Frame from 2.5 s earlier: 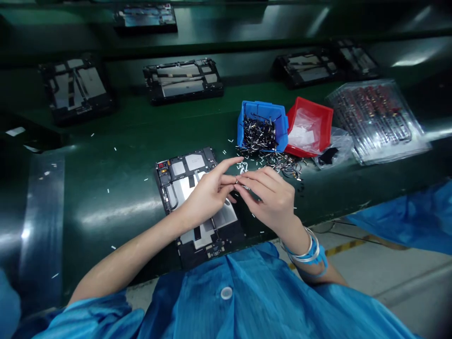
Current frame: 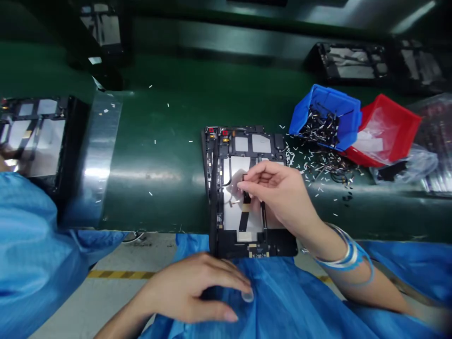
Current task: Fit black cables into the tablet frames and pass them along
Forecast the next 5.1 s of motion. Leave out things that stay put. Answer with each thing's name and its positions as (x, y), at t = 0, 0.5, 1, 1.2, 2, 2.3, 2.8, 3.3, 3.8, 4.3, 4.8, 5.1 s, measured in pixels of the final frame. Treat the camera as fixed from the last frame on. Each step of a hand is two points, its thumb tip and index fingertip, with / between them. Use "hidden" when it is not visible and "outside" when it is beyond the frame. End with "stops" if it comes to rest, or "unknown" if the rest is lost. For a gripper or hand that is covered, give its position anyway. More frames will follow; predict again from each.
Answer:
black tablet frame with silver panels: (253, 192) (253, 192) (253, 192) (253, 192) (253, 192) (253, 192) (253, 192) (254, 187) (232, 152) (168, 61) (118, 32) (118, 32)
thin black flex cable: (236, 184) (224, 181) (226, 181) (226, 180) (228, 176) (229, 176) (230, 175) (232, 175) (232, 123) (169, 43) hidden hidden
thin black flex cable: hidden hidden hidden hidden hidden hidden hidden hidden hidden (334, 147) (356, 156) (348, 173)
left hand: (241, 313)/(264, 288) (215, 212)/(222, 188) (214, 209)/(220, 188) (214, 207)/(220, 189) (227, 211)/(230, 184) (227, 212)/(229, 184) (226, 211)/(229, 184) (218, 224)/(218, 188) (210, 176)/(210, 138) (175, 59)/(171, 32) (224, 47)/(220, 30) (300, 153)/(306, 152)
right hand: (235, 184)/(244, 183) (227, 172)/(231, 176) (229, 174)/(233, 176) (228, 174)/(231, 176) (233, 171)/(233, 173) (233, 170)/(233, 174) (247, 175)/(232, 167) (284, 188)/(285, 177) (303, 157)/(287, 140) (337, 147)/(333, 153) (360, 157)/(353, 161) (353, 177)/(349, 182)

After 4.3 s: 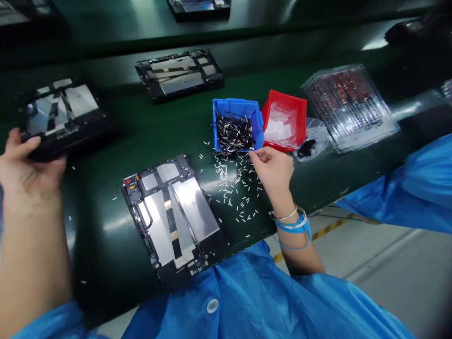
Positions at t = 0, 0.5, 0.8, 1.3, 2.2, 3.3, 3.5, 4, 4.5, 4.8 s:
black tablet frame with silver panels: (64, 117) outside stops
black tablet frame with silver panels: (180, 73) (180, 73) (180, 73) (180, 73) (180, 73) (134, 80) (128, 80) (122, 171) (193, 221) (193, 221)
thin black flex cable: (251, 153) (256, 166) (261, 179) (230, 205) (210, 201) (217, 173) (221, 175) (237, 173) (171, 250) (144, 255)
left hand: (44, 132)/(27, 103) (92, 106)/(81, 89) (202, 191)/(210, 183) (223, 216)/(223, 222) (210, 205)/(220, 180) unknown
right hand: (252, 152)/(253, 157) (258, 168)/(258, 170) (265, 182)/(265, 186) (243, 200)/(230, 206) (215, 204)/(210, 206) (225, 176)/(215, 177) (226, 175)/(218, 178) (237, 171)/(242, 170) (171, 238)/(169, 223) (140, 249)/(139, 233)

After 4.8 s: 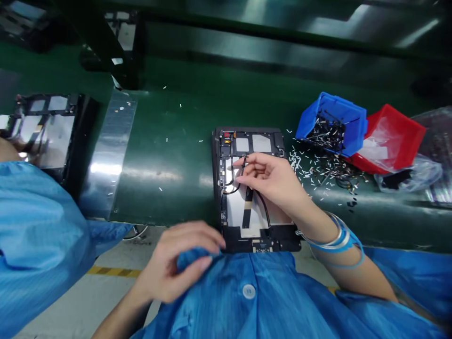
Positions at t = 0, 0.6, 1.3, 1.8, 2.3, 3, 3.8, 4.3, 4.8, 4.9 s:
black tablet frame with silver panels: (256, 190) (256, 190) (256, 190) (256, 190) (256, 190) (256, 190) (280, 112) (308, 21) (384, 34) (384, 34)
thin black flex cable: (237, 185) (234, 182) (233, 178) (233, 175) (233, 171) (235, 178) hidden hidden hidden hidden
left hand: (217, 257)/(233, 255) (218, 211)/(223, 192) (227, 210)/(227, 190) (234, 212)/(234, 185) (235, 212)/(235, 187) (219, 206)/(217, 174) unknown
right hand: (234, 179)/(235, 167) (231, 175)/(226, 169) (235, 162)/(237, 166) (233, 161)/(235, 165) (239, 158)/(233, 155) (290, 178)/(286, 156) (352, 194)/(341, 193) (340, 179)/(343, 170) (324, 198)/(323, 184) (345, 203)/(340, 191)

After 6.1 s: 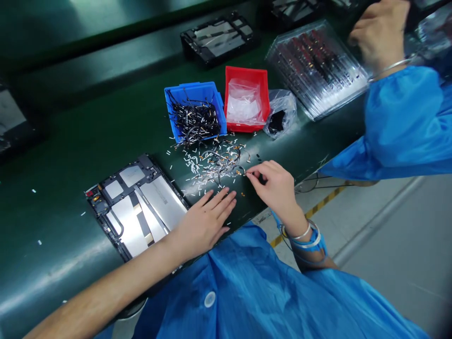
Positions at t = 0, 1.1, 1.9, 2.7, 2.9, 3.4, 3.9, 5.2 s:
thin black flex cable: (244, 175) (248, 185) (236, 189) (232, 193) (232, 194) (234, 190) (222, 179) (164, 176)
left hand: (230, 226)/(236, 201) (233, 224)/(233, 198) (232, 224)/(234, 200) (233, 226)/(236, 202) (232, 226)/(236, 201) (228, 213)/(230, 192) (218, 181)/(222, 189) (166, 180)/(171, 150)
right hand: (248, 173)/(245, 177) (256, 183)/(250, 186) (240, 188)/(239, 192) (235, 195)/(232, 193) (236, 202)/(231, 194) (238, 188)/(236, 193) (227, 175)/(228, 174) (163, 178)/(161, 182)

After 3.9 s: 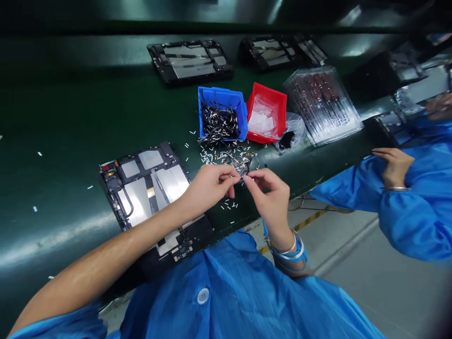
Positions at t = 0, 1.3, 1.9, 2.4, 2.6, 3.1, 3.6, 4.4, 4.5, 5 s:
black tablet frame with silver panels: (191, 60) (191, 60) (191, 60) (149, 64) (158, 59) (103, 176) (178, 208) stops
thin black flex cable: (242, 177) (194, 164) (193, 163) (202, 155) (207, 153) (223, 153) (150, 212) (134, 225) (136, 225) (136, 221)
left hand: (237, 178)/(239, 187) (195, 167)/(202, 142) (193, 169)/(200, 140) (120, 53)/(115, 56) (121, 43)/(125, 53) (84, 232)/(70, 243) (190, 324)/(210, 283) (132, 262)/(129, 243) (132, 260)/(132, 242) (147, 262)/(144, 225)
right hand: (247, 174)/(247, 174) (197, 164)/(192, 168) (202, 158)/(195, 157) (212, 152)/(205, 154) (216, 150)/(206, 150) (224, 149)/(222, 150) (150, 205)/(153, 189) (131, 219)/(128, 215) (131, 215)/(133, 215) (137, 210)/(139, 212)

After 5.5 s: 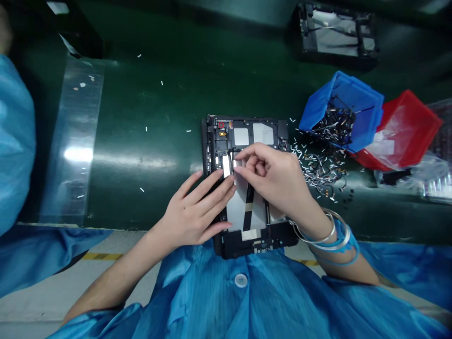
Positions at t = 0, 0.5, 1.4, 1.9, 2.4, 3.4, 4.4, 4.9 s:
black tablet frame with silver panels: (253, 186) (253, 186) (242, 168) (198, 19) outside stops
thin black flex cable: (232, 175) (231, 174) (220, 150) outside hidden hidden hidden hidden
thin black flex cable: hidden hidden hidden hidden hidden (335, 141) (412, 107) (411, 109)
left hand: (234, 223)/(242, 189) (231, 219)/(244, 188) (200, 229)/(190, 180) (179, 44)/(157, 36) unknown
right hand: (240, 166)/(237, 166) (248, 170)/(230, 160) (306, 187)/(295, 155) (354, 198)/(348, 197) (338, 192)/(330, 193) (340, 145)/(332, 147) (437, 101)/(408, 108) (414, 104)/(399, 107)

